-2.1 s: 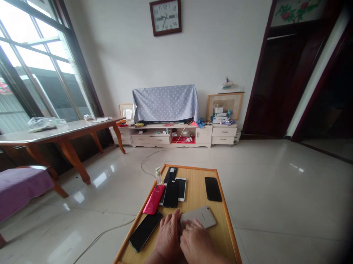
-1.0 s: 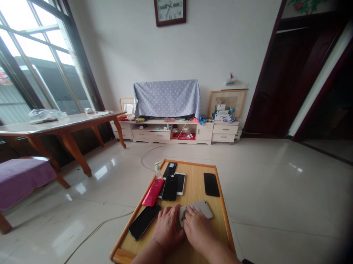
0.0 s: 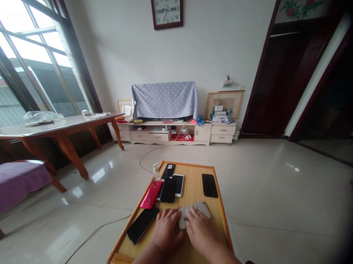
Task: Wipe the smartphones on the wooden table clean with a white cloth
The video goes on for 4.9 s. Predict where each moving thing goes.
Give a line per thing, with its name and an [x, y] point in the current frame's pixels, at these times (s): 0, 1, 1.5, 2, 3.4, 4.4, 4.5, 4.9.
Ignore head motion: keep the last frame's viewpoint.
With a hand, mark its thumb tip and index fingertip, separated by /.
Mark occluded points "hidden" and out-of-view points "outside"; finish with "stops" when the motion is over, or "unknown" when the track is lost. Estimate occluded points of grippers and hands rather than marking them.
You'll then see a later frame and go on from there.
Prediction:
rose-gold smartphone: [195, 214] [193, 215] [193, 215] [193, 215] [195, 214] [191, 215] [191, 215] [187, 216]
small white cloth: [186, 216] [194, 213] [195, 213] [196, 216] [184, 211] [184, 212] [184, 212] [184, 215]
left hand: [181, 233]/[184, 215] [180, 233]/[184, 215] [180, 233]/[184, 215] [180, 232]/[184, 215] [181, 232]/[185, 214] [180, 231]/[179, 212] [180, 231]/[179, 212] [176, 232]/[176, 213]
right hand: [189, 223]/[187, 212] [194, 221]/[193, 210] [194, 221]/[194, 211] [196, 224]/[195, 213] [187, 215]/[187, 205] [185, 216]/[185, 207] [179, 223]/[176, 212] [183, 221]/[183, 212]

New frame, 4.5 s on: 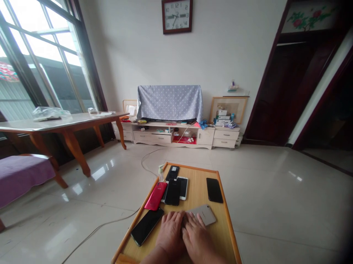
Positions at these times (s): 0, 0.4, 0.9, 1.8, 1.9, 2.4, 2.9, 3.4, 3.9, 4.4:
rose-gold smartphone: [200, 218] [196, 219] [193, 220] stops
small white cloth: [192, 215] [191, 217] [193, 219] [199, 219] [194, 221] [194, 219] [197, 217] [198, 215] [199, 213] [199, 210]
left hand: [188, 233]/[187, 214] [185, 235]/[184, 215] [182, 237]/[182, 217] [180, 239]/[181, 219] [179, 239]/[181, 219] [180, 239]/[180, 218] [181, 237]/[181, 218] stops
right hand: [187, 226]/[183, 214] [191, 223]/[190, 215] [191, 228]/[191, 220] [195, 228]/[195, 221] [191, 230]/[190, 223] [192, 227]/[191, 221] [193, 224]/[193, 218] [194, 224]/[193, 217] [195, 223]/[194, 215] [196, 218]/[196, 212]

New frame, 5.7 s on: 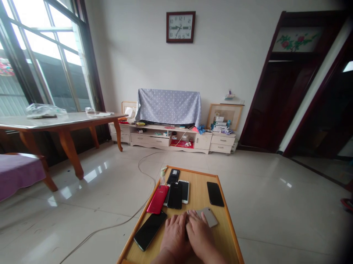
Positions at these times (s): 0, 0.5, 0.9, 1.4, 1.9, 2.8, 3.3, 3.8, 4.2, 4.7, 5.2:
rose-gold smartphone: [202, 220] [201, 221] [202, 222] [203, 221] [203, 221] [203, 222] [204, 221] [203, 221] [204, 220] [207, 215] [209, 214]
small white cloth: hidden [203, 221] [192, 214] [190, 222] [190, 225] [196, 217] [191, 215] [194, 218] hidden hidden hidden
left hand: [193, 236]/[188, 216] [192, 238]/[189, 219] [194, 237]/[190, 219] [192, 234]/[189, 217] [192, 235]/[189, 217] [195, 235]/[193, 224] [193, 235]/[189, 216] [194, 235]/[190, 217] [192, 235]/[189, 217] [193, 232]/[192, 214] [195, 232]/[194, 214]
right hand: [189, 222]/[185, 213] [203, 231]/[201, 222] [194, 221]/[190, 213] [190, 229]/[186, 220] [192, 232]/[188, 224] [196, 224]/[192, 218] [190, 223]/[184, 215] [196, 226]/[191, 218] [192, 232]/[188, 221] [192, 225]/[187, 216] [198, 224]/[193, 214]

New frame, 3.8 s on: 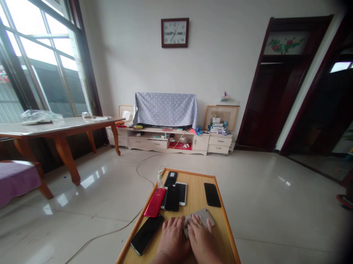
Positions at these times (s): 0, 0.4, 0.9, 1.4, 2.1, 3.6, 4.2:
rose-gold smartphone: [199, 223] [200, 221] [203, 217] [205, 215] [205, 218] stops
small white cloth: [190, 220] hidden hidden hidden [204, 215] [199, 225] [200, 223]
right hand: [192, 227]/[188, 220] [188, 234]/[184, 223] [188, 227]/[184, 218] [194, 226]/[190, 216] [202, 225]/[199, 217] [199, 237]/[197, 227] [198, 235]/[196, 226]

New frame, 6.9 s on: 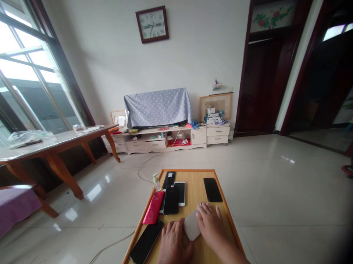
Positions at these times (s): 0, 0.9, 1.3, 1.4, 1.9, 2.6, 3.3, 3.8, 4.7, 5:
small white cloth: [200, 208] [195, 225] [194, 230] [197, 227] [196, 225] [200, 212] [193, 213] [193, 211] [205, 211] [195, 227]
right hand: [196, 215]/[196, 207] [193, 238]/[190, 227] [194, 244]/[192, 232] [196, 240]/[194, 229] [192, 242]/[189, 231] [197, 222]/[197, 214] [190, 224]/[189, 214] [191, 220]/[189, 211] [203, 221]/[202, 212] [196, 242]/[192, 229]

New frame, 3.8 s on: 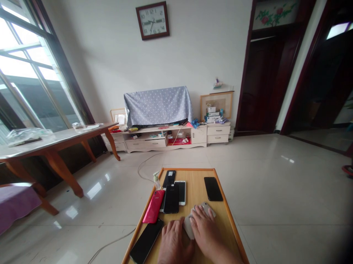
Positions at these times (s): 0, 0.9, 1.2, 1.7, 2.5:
rose-gold smartphone: [199, 221] [201, 222] [201, 219] [205, 221] [206, 223]
small white cloth: [194, 210] [207, 210] [196, 226] [204, 227] [215, 216]
left hand: [189, 241]/[186, 220] [191, 243]/[187, 221] [191, 243]/[187, 222] [195, 242]/[190, 222] [197, 244]/[192, 224]
right hand: [192, 219]/[190, 211] [205, 221]/[203, 211] [197, 241]/[193, 228] [207, 239]/[200, 229] [220, 222]/[214, 217]

